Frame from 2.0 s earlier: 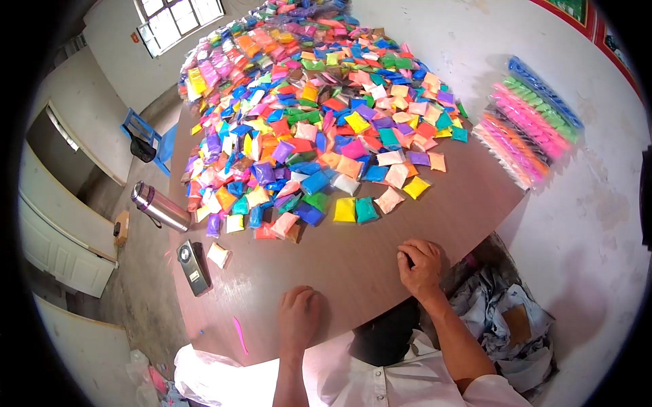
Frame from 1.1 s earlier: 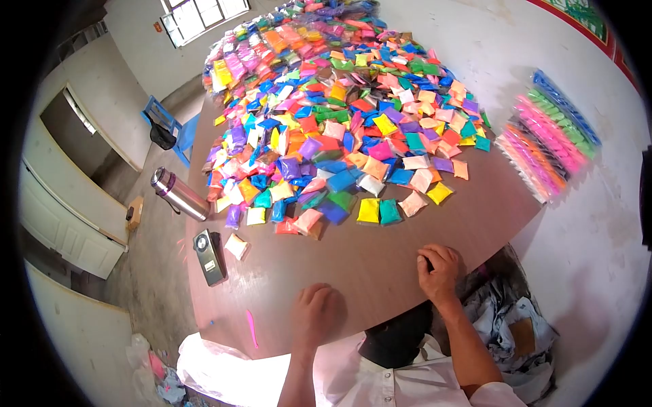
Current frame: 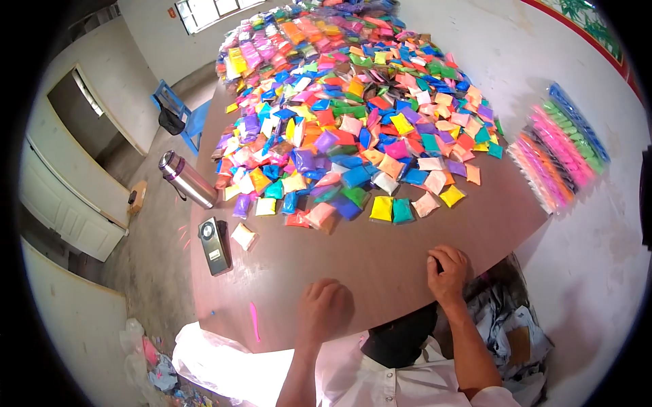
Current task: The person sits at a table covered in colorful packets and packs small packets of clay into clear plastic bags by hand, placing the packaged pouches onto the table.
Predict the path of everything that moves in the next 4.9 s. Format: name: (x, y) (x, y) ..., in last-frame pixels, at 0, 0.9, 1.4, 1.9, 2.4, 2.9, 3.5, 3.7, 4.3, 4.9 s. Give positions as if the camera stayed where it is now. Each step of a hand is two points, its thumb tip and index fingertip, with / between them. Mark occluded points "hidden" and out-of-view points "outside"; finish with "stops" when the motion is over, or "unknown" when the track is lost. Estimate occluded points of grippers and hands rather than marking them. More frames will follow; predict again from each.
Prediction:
purple clay packet: (305, 160) (305, 160) (305, 160) (296, 161) (352, 271) (375, 291) (374, 287) (376, 285) (378, 280) (381, 279)
left hand: (340, 292)/(338, 288) (327, 262)/(324, 261) (305, 173)/(300, 175) (303, 170)/(293, 167) (360, 271)/(356, 260) (378, 290)/(377, 289) (367, 279)/(367, 280) (371, 284)/(371, 282) (379, 287)/(378, 279) (385, 289)/(381, 280)
right hand: (433, 260)/(433, 253) (431, 260)/(433, 255) (435, 257)/(436, 253) (437, 256)/(437, 253) (432, 262)/(435, 254) (380, 276)/(378, 271) (387, 276)/(384, 275) (386, 276)/(385, 276) (387, 277)/(385, 272) (386, 278)/(388, 269)

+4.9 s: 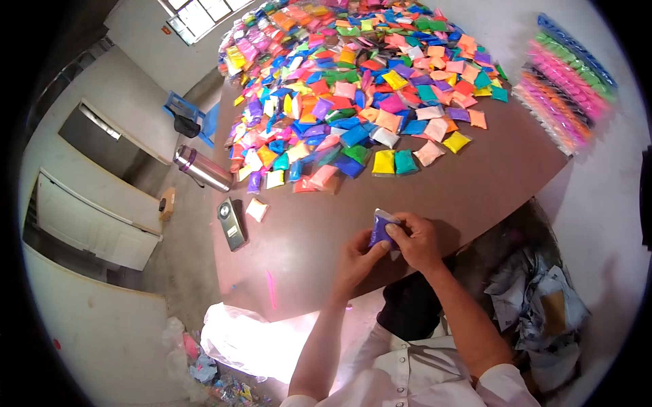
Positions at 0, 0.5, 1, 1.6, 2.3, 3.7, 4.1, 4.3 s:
left hand: (387, 240)/(385, 232) (379, 243)/(380, 236) (382, 242)/(379, 234) (381, 240)/(383, 238) (370, 235)/(374, 236) stops
right hand: (389, 229)/(391, 221) (390, 228)/(390, 221) (389, 229)/(388, 220) (387, 230)/(386, 226) (382, 237)/(382, 231) stops

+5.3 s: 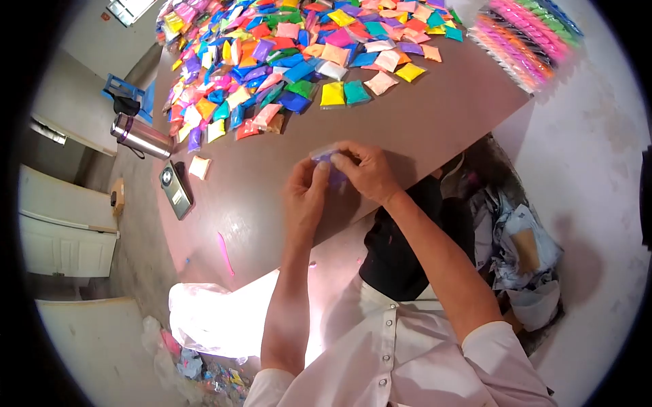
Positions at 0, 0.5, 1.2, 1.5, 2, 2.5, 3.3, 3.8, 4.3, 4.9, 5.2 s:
purple clay packet: (329, 168) (329, 160) (330, 152) (330, 159) (330, 173) (329, 180) (326, 169) (327, 164) (324, 162) (322, 162) (331, 153)
left hand: (324, 163)/(325, 159) (323, 161)/(325, 160) (329, 162)/(329, 162) (328, 172)/(328, 165) (319, 174)/(318, 166) (314, 173)/(318, 171) (326, 172)/(327, 169) (326, 174)/(327, 169) (330, 174)/(329, 169) (330, 176)/(326, 169) (335, 175)/(324, 161)
right hand: (334, 159)/(332, 153) (338, 159)/(334, 149) (340, 158)/(337, 144) (336, 162)/(333, 151) (334, 169)/(327, 162) (333, 170)/(330, 168) (334, 164)/(330, 155) (335, 164)/(331, 152) (332, 166)/(325, 152) (333, 164)/(334, 150) (329, 165)/(335, 150)

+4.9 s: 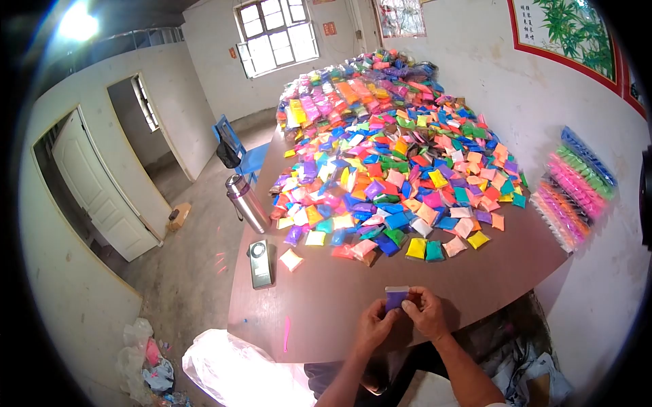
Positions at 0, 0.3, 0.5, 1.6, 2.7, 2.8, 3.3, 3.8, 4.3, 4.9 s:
purple clay packet: (396, 299) (406, 295) (408, 298) (399, 303) (397, 314) (399, 315) (396, 311) (398, 310) (386, 336) (411, 337)
pink plastic clay knife: (286, 335) (286, 335) (286, 335) (286, 335) (286, 335) (286, 335) (286, 335) (286, 335) (286, 335) (305, 343)
left hand: (398, 310)/(397, 304) (404, 311)/(399, 299) (401, 312)/(394, 299) (394, 310)/(393, 306) (391, 308)/(392, 305) (390, 305)/(392, 304) (385, 303)/(389, 304) (396, 308)/(397, 308) (384, 329)/(384, 327) (316, 360)/(306, 351)
right hand: (405, 303)/(408, 293) (403, 304)/(410, 294) (409, 300)/(412, 294) (404, 306)/(404, 295) (404, 304)/(403, 302) (405, 305)/(403, 302) (400, 308)/(399, 304) (402, 304)/(400, 301) (390, 329)/(388, 327) (421, 337)/(419, 338)

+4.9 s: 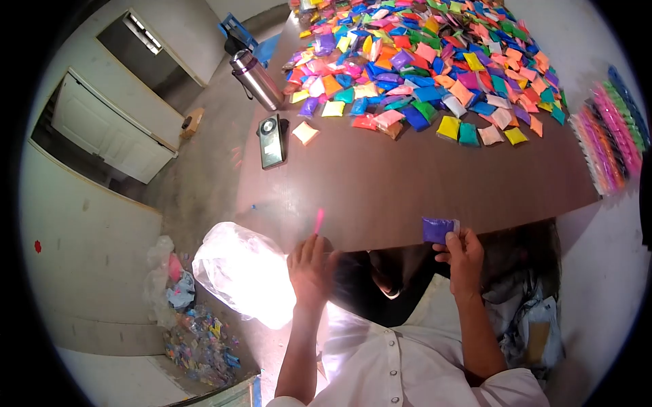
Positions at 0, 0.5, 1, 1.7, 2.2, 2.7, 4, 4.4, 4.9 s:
purple clay packet: (439, 231) (429, 241) (421, 243) (414, 245) (412, 244) (412, 246) (482, 212) (449, 215) (421, 219)
pink plastic clay knife: (317, 230) (333, 239) (312, 233) (382, 234) (404, 250) (398, 241) (317, 209) (310, 207) (311, 208)
left hand: (328, 251)/(317, 239) (326, 254)/(334, 242) (311, 245)/(313, 234) (382, 238)/(384, 240) (395, 251)/(396, 253) (394, 244)/(395, 245) (316, 211)/(313, 211) (308, 209)/(305, 208) (308, 209)/(305, 209)
right hand: (450, 232)/(447, 234) (436, 248)/(433, 246) (425, 249)/(423, 254) (418, 251)/(417, 257) (416, 252)/(414, 258) (418, 255)/(416, 259) (481, 225)/(490, 222) (445, 227)/(452, 218) (423, 251)/(423, 220)

